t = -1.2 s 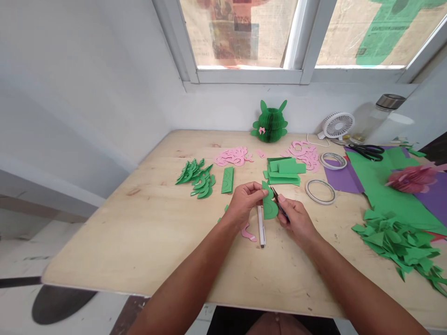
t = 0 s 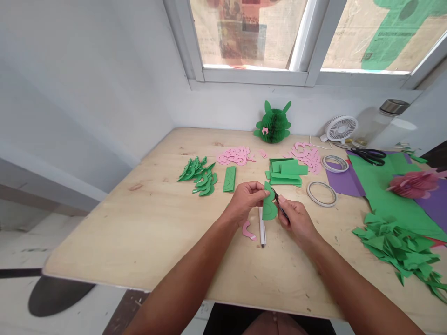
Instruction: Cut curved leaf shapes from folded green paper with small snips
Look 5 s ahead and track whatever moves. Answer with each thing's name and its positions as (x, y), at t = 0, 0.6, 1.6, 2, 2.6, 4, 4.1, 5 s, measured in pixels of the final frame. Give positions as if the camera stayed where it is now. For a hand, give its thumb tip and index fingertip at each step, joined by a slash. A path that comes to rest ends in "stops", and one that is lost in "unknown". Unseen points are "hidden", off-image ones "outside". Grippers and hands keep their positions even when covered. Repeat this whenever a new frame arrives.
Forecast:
folded green paper cutout: (270, 204) (269, 206) (268, 213) (267, 214) (267, 208) (269, 204) (269, 204) (273, 201)
small snips: (281, 207) (281, 205) (286, 204) (291, 196) (291, 202) (279, 198) (281, 198) (299, 193)
left hand: (273, 192)/(266, 195) (274, 192)/(266, 196) (277, 199)/(272, 203) (279, 203)/(274, 208) (276, 196)/(272, 200) (273, 189)/(270, 195) (273, 189)/(269, 195) (272, 206)/(266, 206)
right hand: (280, 196)/(284, 220) (280, 196)/(280, 216) (285, 193)/(280, 209) (280, 198)/(281, 202) (288, 192)/(280, 202) (281, 197)/(274, 211) (282, 195)/(274, 208) (286, 194)/(289, 198)

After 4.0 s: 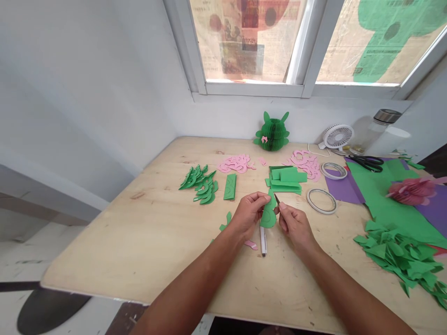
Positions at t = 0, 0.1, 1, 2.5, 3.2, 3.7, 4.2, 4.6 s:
folded green paper cutout: (269, 211) (269, 212) (273, 209) (271, 189) (267, 189) stops
small snips: (279, 206) (281, 205) (298, 200) (289, 205) (281, 213) (279, 216) stops
left hand: (272, 197)/(270, 202) (273, 197)/(269, 203) (272, 213)/(267, 214) (276, 202)/(270, 203) (270, 199)/(263, 201) stops
right hand: (281, 204)/(274, 219) (281, 203)/(274, 216) (286, 202)/(289, 206) (276, 207)/(280, 211) (279, 204)/(274, 220) (276, 205)/(270, 221) stops

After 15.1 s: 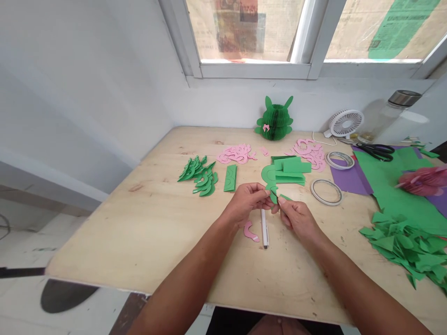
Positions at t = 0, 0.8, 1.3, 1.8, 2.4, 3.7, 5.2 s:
small snips: (280, 206) (280, 207) (281, 207) (281, 206) (281, 206) (280, 202) (291, 197)
left hand: (274, 192)/(268, 197) (274, 192)/(267, 196) (274, 191)/(267, 195) (275, 191)/(269, 196) (275, 191)/(269, 195) (269, 184)/(265, 187) (277, 193)/(275, 191)
right hand: (279, 197)/(274, 216) (278, 197)/(275, 214) (277, 198)/(275, 214) (279, 197)/(275, 214) (279, 198)/(275, 214) (280, 197)/(275, 214) (280, 200)/(282, 206)

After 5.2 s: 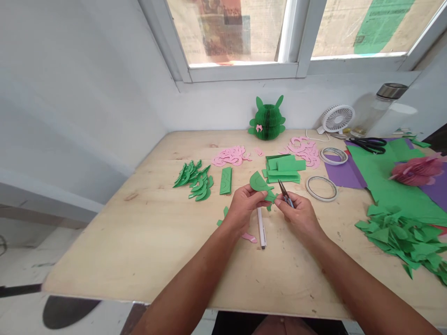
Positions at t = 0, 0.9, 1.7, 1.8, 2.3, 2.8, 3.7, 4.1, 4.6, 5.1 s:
folded green paper cutout: (262, 187) (280, 187) (281, 189) (281, 189) (267, 177) (271, 181) stops
small snips: (286, 195) (296, 190) (300, 189) (299, 190) (274, 199) stops
left hand: (271, 193)/(269, 191) (278, 204)/(273, 205) (276, 199)/(270, 201) (275, 197)/(269, 201) (263, 186)/(257, 189) (268, 188)/(260, 193) stops
right hand: (275, 200)/(277, 205) (283, 193)/(286, 197) (285, 190)/(291, 197) (284, 191)/(289, 197) (274, 198)/(268, 210) stops

